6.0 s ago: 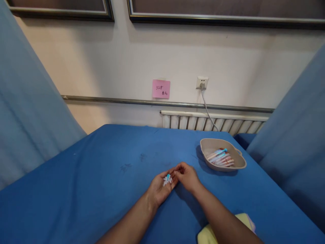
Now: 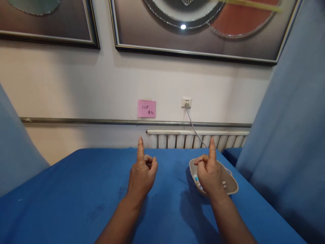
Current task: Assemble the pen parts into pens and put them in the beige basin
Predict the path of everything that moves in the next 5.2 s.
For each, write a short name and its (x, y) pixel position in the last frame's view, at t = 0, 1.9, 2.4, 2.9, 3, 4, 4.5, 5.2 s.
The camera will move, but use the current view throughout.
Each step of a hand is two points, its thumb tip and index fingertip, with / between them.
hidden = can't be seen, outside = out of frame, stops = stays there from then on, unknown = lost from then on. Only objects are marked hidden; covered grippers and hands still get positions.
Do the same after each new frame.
beige plastic basin: (214, 177) (198, 170) (169, 181) (172, 180) (172, 177) (168, 171) (166, 168) (214, 178)
bunch of pastel pens: (199, 182) (198, 173) (165, 185) (162, 204) (160, 206) (170, 228) stops
left hand: (156, 159)/(138, 139) (191, 170)/(187, 166) (154, 181)/(155, 176) (151, 187)/(152, 173) (149, 187)/(149, 173) unknown

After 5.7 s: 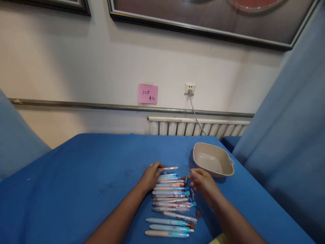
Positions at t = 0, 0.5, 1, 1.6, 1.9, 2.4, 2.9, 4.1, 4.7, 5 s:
left hand: (163, 170)/(165, 171) (165, 168)/(167, 167) (165, 167)/(165, 170) (165, 168)/(164, 174) (163, 166)/(164, 170) (165, 166)/(166, 168) (162, 165)/(164, 165) (163, 166)/(162, 171) (164, 167)/(162, 171) (159, 162)/(158, 171)
right hand: (191, 170)/(191, 172) (171, 168)/(171, 170) (170, 169)/(167, 170) (170, 170)/(167, 171) (170, 169)/(167, 169) (171, 168)/(169, 170) (172, 168)/(170, 169) (173, 168)/(171, 168) (172, 169)/(170, 169) (174, 167)/(173, 167)

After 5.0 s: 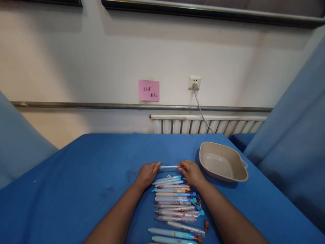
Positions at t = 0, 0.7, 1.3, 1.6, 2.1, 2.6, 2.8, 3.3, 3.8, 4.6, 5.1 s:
white and blue pen: (168, 178) (168, 178) (168, 178) (168, 178) (168, 178) (168, 178) (168, 178) (170, 179) (170, 173) (170, 172) (170, 170)
left hand: (162, 164)/(161, 173) (164, 167)/(164, 169) (160, 163)/(159, 164) (164, 168)/(164, 166) (162, 169)/(164, 169) (162, 165)/(163, 164) (161, 165)/(164, 164) (164, 180)/(165, 180) (167, 175)/(169, 173) (168, 172)/(167, 178) (168, 172)/(168, 175)
right hand: (179, 169)/(177, 169) (177, 168)/(176, 169) (180, 167)/(180, 169) (180, 165)/(180, 165) (183, 166)/(183, 168) (183, 164)/(181, 165) (181, 166)/(178, 165) (173, 181)/(172, 177) (175, 175)/(172, 174) stops

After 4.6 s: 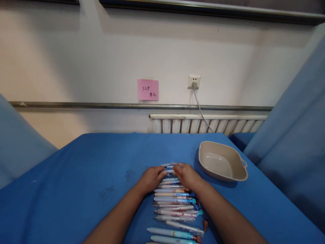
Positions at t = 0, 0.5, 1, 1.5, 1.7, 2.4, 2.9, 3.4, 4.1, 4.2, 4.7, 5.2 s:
left hand: (167, 172)/(166, 178) (168, 172)/(167, 175) (166, 169)/(165, 176) (166, 168)/(165, 175) (167, 169)/(166, 172) (166, 171)/(167, 160) (161, 167)/(163, 164) (161, 166)/(162, 167) (167, 169)/(167, 169) (168, 171)/(168, 170) (167, 173)/(169, 170) (165, 173)/(167, 170)
right hand: (173, 173)/(171, 173) (173, 173)/(171, 173) (174, 172)/(170, 171) (174, 172)/(170, 170) (174, 172)/(171, 170) (175, 173)/(172, 171) (183, 168)/(180, 167) (183, 170)/(180, 169) (180, 171)/(177, 169) stops

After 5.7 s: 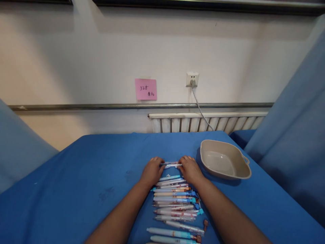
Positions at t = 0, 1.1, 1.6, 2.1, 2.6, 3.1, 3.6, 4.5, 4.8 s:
white and turquoise pen: (170, 178) (170, 178) (169, 181) (166, 179) (170, 178) (168, 176) (168, 175) (167, 174) (165, 169)
left hand: (163, 165)/(165, 163) (163, 175)/(165, 175) (161, 183)/(164, 181) (161, 181)/(163, 180) (165, 177)/(165, 184) (166, 179)/(167, 178) (165, 177)/(166, 174) (159, 173)/(160, 176) (153, 169)/(153, 171)
right hand: (179, 166)/(179, 164) (179, 170)/(177, 171) (178, 182)/(176, 180) (172, 181)/(169, 179) (174, 179)/(175, 183) (174, 176)/(172, 176) (175, 176)/(173, 176) (177, 174)/(177, 174) (182, 171)/(182, 172)

